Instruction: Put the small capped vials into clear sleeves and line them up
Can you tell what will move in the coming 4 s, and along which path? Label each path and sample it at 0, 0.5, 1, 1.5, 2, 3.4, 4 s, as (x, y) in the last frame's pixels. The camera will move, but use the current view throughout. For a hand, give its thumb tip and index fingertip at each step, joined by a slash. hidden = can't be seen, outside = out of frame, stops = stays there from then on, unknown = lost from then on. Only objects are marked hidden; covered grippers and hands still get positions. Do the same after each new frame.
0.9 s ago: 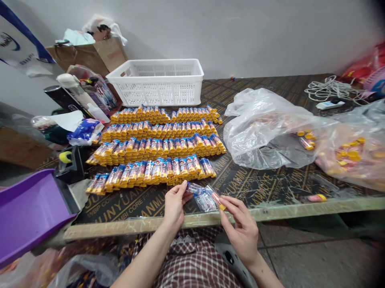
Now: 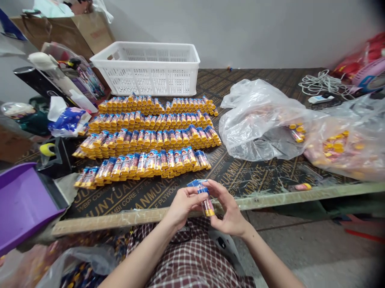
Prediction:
pink vial with yellow cap: (207, 205) (222, 176) (211, 163) stops
clear sleeve with blue top: (205, 199) (221, 172) (210, 160) stops
clear sleeve with blue top: hidden (200, 189) (202, 189) (204, 188) (242, 185) (235, 177) (238, 174)
left hand: (209, 195)/(207, 195) (195, 183)/(195, 184) (201, 188)/(198, 180) (202, 188)/(197, 187) (240, 186)/(240, 183) (239, 176)/(231, 179) (232, 173)/(230, 174)
right hand: (214, 214)/(209, 182) (223, 184)/(222, 159) (220, 170)/(208, 152) (267, 142)/(267, 139) (280, 114)/(283, 111) (233, 182)/(229, 175) (243, 177)/(239, 175)

